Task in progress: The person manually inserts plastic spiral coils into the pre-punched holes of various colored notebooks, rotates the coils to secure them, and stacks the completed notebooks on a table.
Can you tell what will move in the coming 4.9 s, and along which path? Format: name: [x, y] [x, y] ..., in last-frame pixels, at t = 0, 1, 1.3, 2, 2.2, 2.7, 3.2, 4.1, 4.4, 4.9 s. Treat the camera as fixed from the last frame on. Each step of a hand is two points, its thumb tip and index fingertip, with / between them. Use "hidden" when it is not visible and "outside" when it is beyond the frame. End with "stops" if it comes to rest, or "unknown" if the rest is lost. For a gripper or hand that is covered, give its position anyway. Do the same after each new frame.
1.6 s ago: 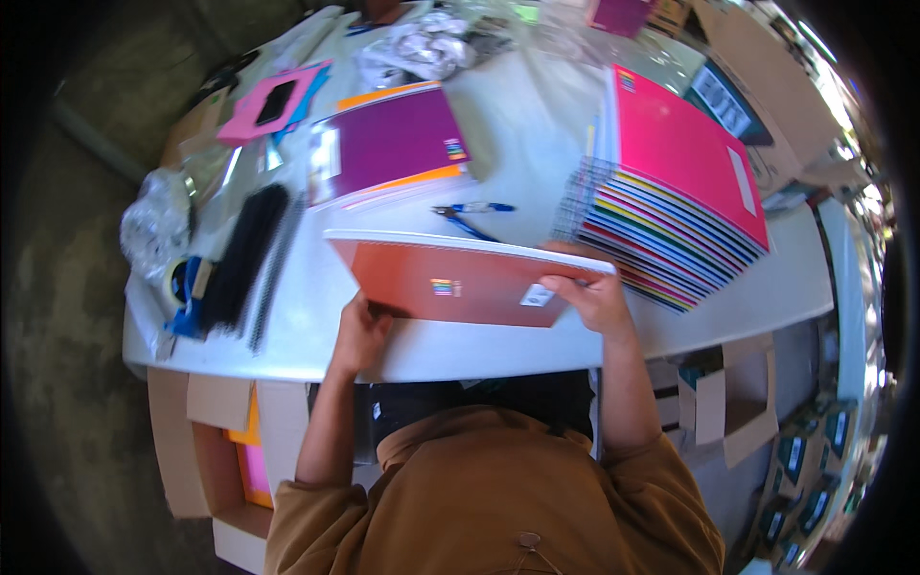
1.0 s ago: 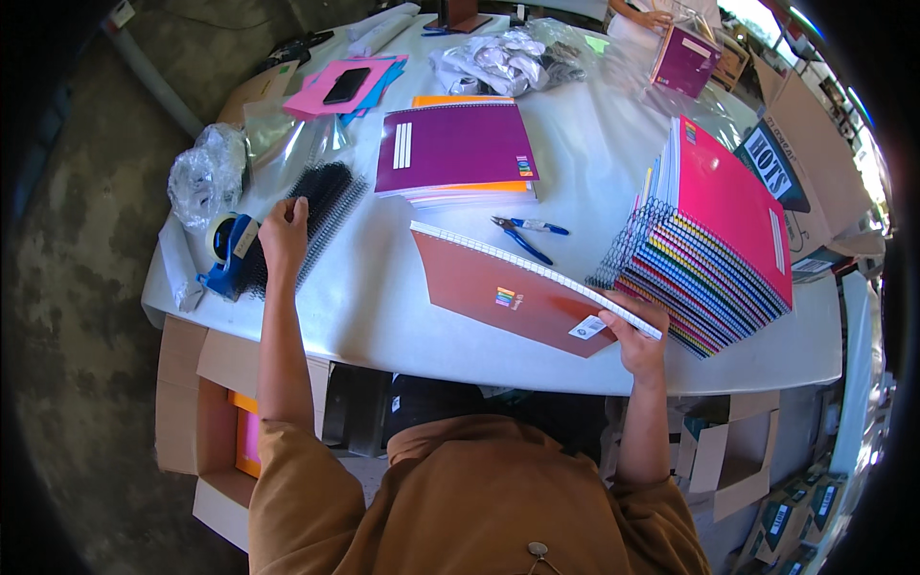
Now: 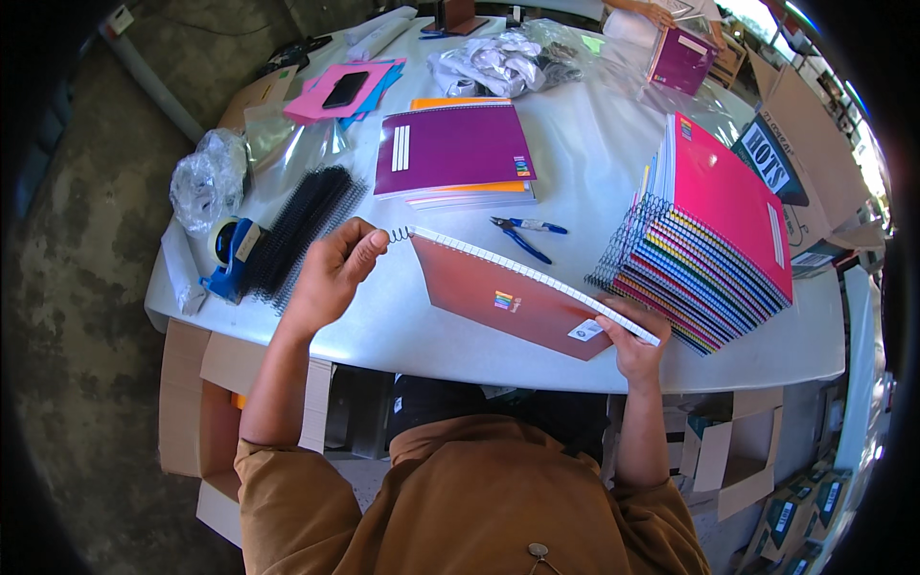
brown notebook: [520, 296] [524, 315] [522, 316] [522, 318] [521, 321] [521, 324] [503, 346] [503, 355] [510, 350] [514, 333]
black spiral coil: [362, 241] [358, 269] [364, 264] hidden hidden hidden [377, 270] [336, 259] [366, 249] [415, 244]
left hand: [381, 235]/[372, 250] [420, 277]/[425, 251] [399, 285]/[401, 243] [414, 261]/[416, 232] [417, 248]/[431, 217] [410, 278]/[422, 250] [459, 350]/[425, 264] [466, 374]/[424, 290] [466, 356]/[413, 273] [501, 292]/[435, 199]
right hand: [599, 318]/[602, 299] [606, 342]/[602, 321] [594, 339]/[588, 316] [588, 353]/[581, 321] [591, 350]/[582, 323] [602, 374]/[581, 328] [563, 370]/[562, 345] [547, 381]/[550, 350] [551, 373]/[552, 348] [563, 369]/[563, 337]

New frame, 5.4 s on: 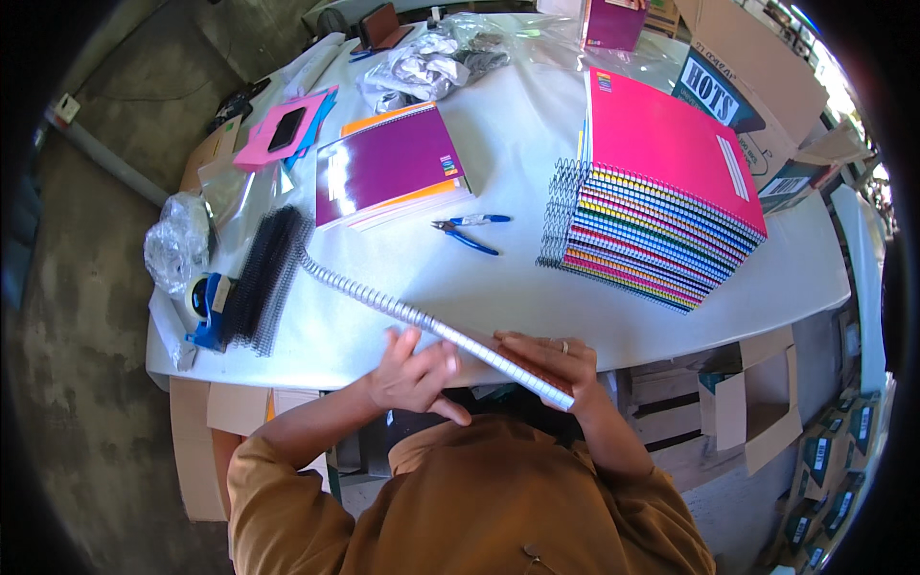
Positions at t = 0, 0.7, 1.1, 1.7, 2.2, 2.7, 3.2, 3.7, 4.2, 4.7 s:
brown notebook: [482, 356] [477, 317] [477, 326] [469, 343] [435, 310] [354, 324] [635, 144] [719, 76] [680, 150] [676, 139]
black spiral coil: [359, 292] [393, 277] [398, 270] [382, 280] [408, 294] [346, 316] [667, 37] [669, 69] [669, 93] [663, 85]
left hand: [455, 397]/[429, 342] [488, 351]/[453, 266] [474, 376]/[413, 251] [507, 394]/[476, 309] [518, 400]/[513, 345] [509, 350]/[513, 333] [508, 147]/[484, 104] [681, 124]/[692, 106] [589, 130]/[574, 148] [566, 127]/[554, 134]
right hand: [513, 366]/[506, 335] [520, 342]/[512, 308] [514, 352]/[497, 314] [488, 352]/[478, 313] [477, 359]/[477, 307] [470, 360]/[462, 327] [783, 213]/[780, 169] [758, 214]/[771, 208] [777, 207]/[766, 206] [794, 213]/[795, 213]

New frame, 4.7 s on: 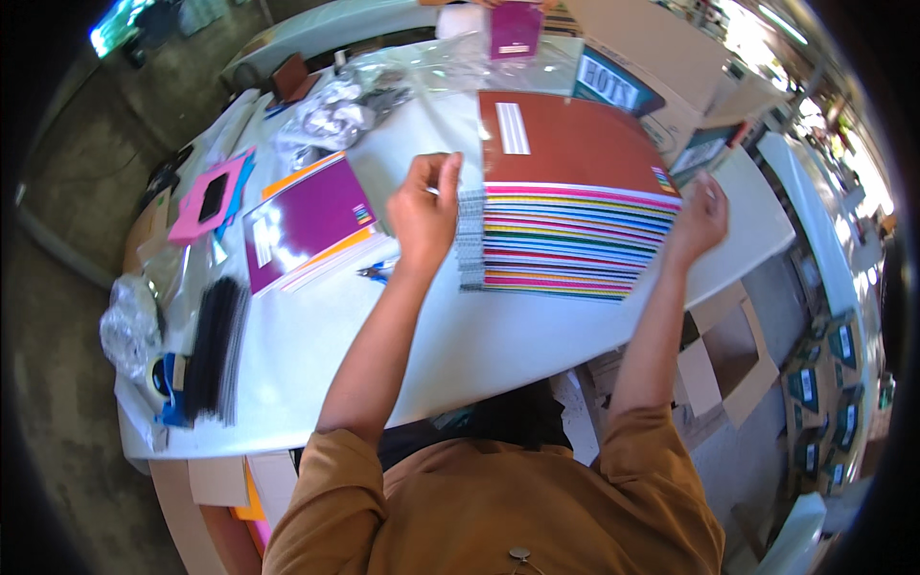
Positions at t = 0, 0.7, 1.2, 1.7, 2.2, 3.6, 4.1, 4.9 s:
orange notebook: [339, 247] [339, 247] [339, 247] [339, 247] [325, 237] [286, 187] [305, 286] [369, 372]
purple notebook cover: [308, 220] [303, 216] [300, 212] [298, 210] [276, 237] [232, 161] [316, 224] [316, 224]
left hand: [453, 163]/[443, 172] [329, 248]/[322, 232] [323, 240]/[320, 223] [319, 239]/[314, 228] [313, 229]/[312, 228] [252, 204]/[242, 183] [220, 330]/[272, 281] [316, 388]/[298, 379]
right hand: [703, 179]/[705, 178] [451, 343]/[443, 333] [451, 342]/[445, 333] [422, 320]/[415, 307] [359, 217]/[374, 203] [330, 122]/[329, 113] [361, 377]/[321, 372] [430, 348]/[436, 334]

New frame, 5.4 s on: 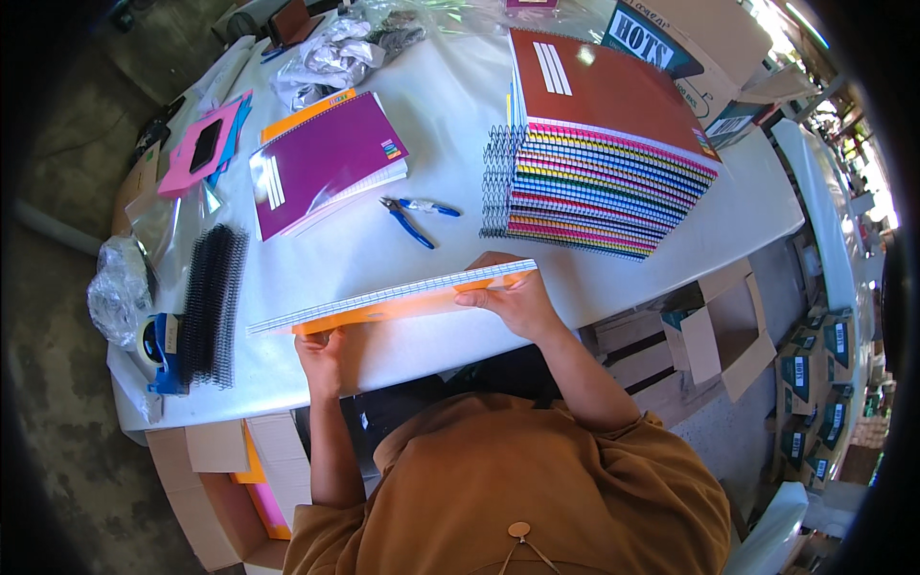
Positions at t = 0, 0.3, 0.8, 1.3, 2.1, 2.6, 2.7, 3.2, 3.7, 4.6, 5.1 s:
orange notebook: [395, 302] [396, 298] [404, 292] [404, 288] [406, 290] [408, 298] [409, 301] [411, 302] [411, 296] stops
black spiral coil: hidden hidden hidden [209, 314] [229, 330] [251, 312] [255, 318] [263, 321] [263, 307] [261, 298] [267, 287]
left hand: [342, 325]/[331, 317] [345, 325]/[339, 309] [256, 298]/[242, 289] [204, 292]/[205, 288] [245, 292]/[248, 307] [260, 308]/[269, 290] [254, 307]/[273, 300] [270, 332]/[279, 316] [267, 311]/[273, 295] [278, 310]/[265, 290] [272, 287]/[261, 264]
right hand: [459, 301]/[465, 286] [464, 290]/[462, 268] [476, 287]/[455, 263] [484, 274]/[469, 257] [488, 285]/[472, 262] [491, 289]/[474, 268] [492, 291]/[473, 270] [495, 291]/[479, 266] [493, 290]/[480, 272] [492, 289]/[479, 272] [491, 300]/[472, 277]

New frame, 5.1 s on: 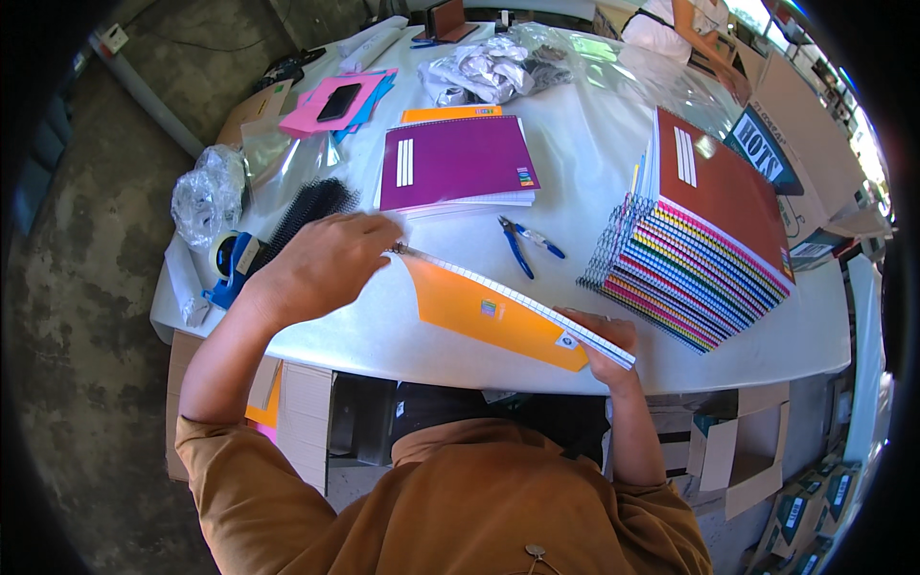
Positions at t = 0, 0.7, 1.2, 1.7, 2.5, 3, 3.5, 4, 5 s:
orange notebook: [506, 313] [505, 321] [500, 322] [484, 346] [489, 360] [482, 339] [495, 336] [487, 329] [473, 304]
black spiral coil: [391, 249] [387, 262] [379, 256] [338, 260] [355, 285] [366, 261] [473, 295] [424, 277] [433, 282]
left hand: [394, 251]/[394, 227] [398, 273]/[395, 256] [395, 268]/[397, 244] [434, 369]/[412, 309] [453, 390]/[431, 334] [453, 360]/[420, 304] [501, 303]/[444, 226] [485, 419]/[489, 370] [500, 430]/[521, 353]
right hand: [571, 339]/[564, 313] [567, 345]/[566, 325] [567, 348]/[562, 321] [542, 375]/[540, 350] [538, 378]/[536, 351] [529, 378]/[528, 352] [542, 364]/[538, 329] [529, 367]/[531, 327] [517, 370]/[519, 333]

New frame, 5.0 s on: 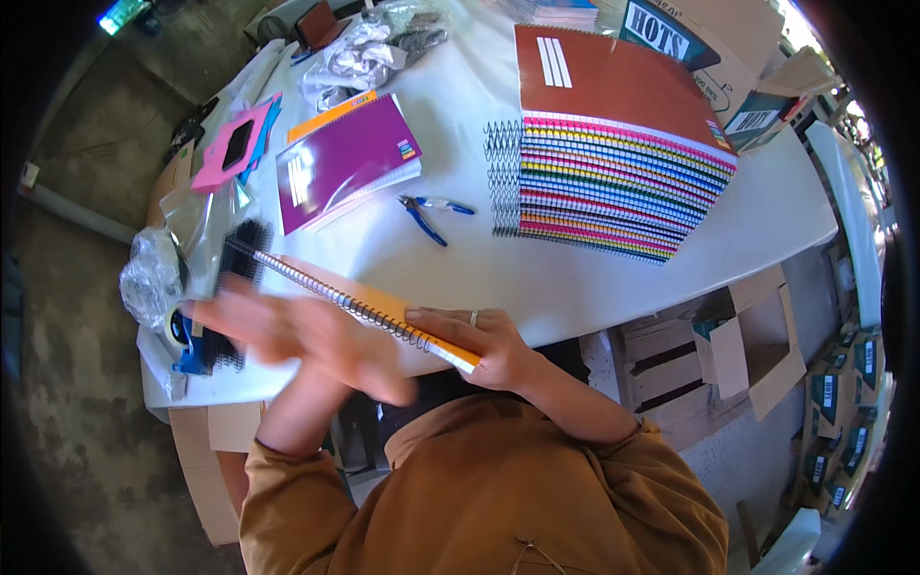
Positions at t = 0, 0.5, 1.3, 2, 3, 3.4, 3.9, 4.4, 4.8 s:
orange notebook: [367, 302] [369, 303] [625, 92] stops
black spiral coil: [331, 293] [375, 275] [715, 57] [631, 138] stops
purple notebook cover: [345, 161] [345, 161] [345, 161] [345, 161] [205, 198] [532, 326] [469, 72] [508, 327] [449, 333]
white punched cover sheet: hidden hidden hidden hidden [361, 189] [437, 261] [326, 95] [434, 289] [241, 164]
block of lined punched pages: hidden hidden hidden [369, 196] [513, 244] [558, 277] [489, 311] [546, 318] [516, 259]
left hand: [455, 412]/[432, 333] [496, 369]/[481, 307] [388, 54]/[377, 6] [503, 80]/[504, 109] [229, 330]/[231, 292] [356, 291]/[312, 257] [216, 155]/[217, 156] [378, 246]/[378, 244] [226, 225]/[225, 226]
right hand: [439, 350]/[414, 317] [443, 336]/[436, 302] [796, 157]/[801, 145] [733, 138]/[718, 138] [460, 263]/[459, 222] [504, 292]/[504, 270] [547, 301]/[544, 285] [557, 268]/[544, 266] [535, 300]/[538, 276]

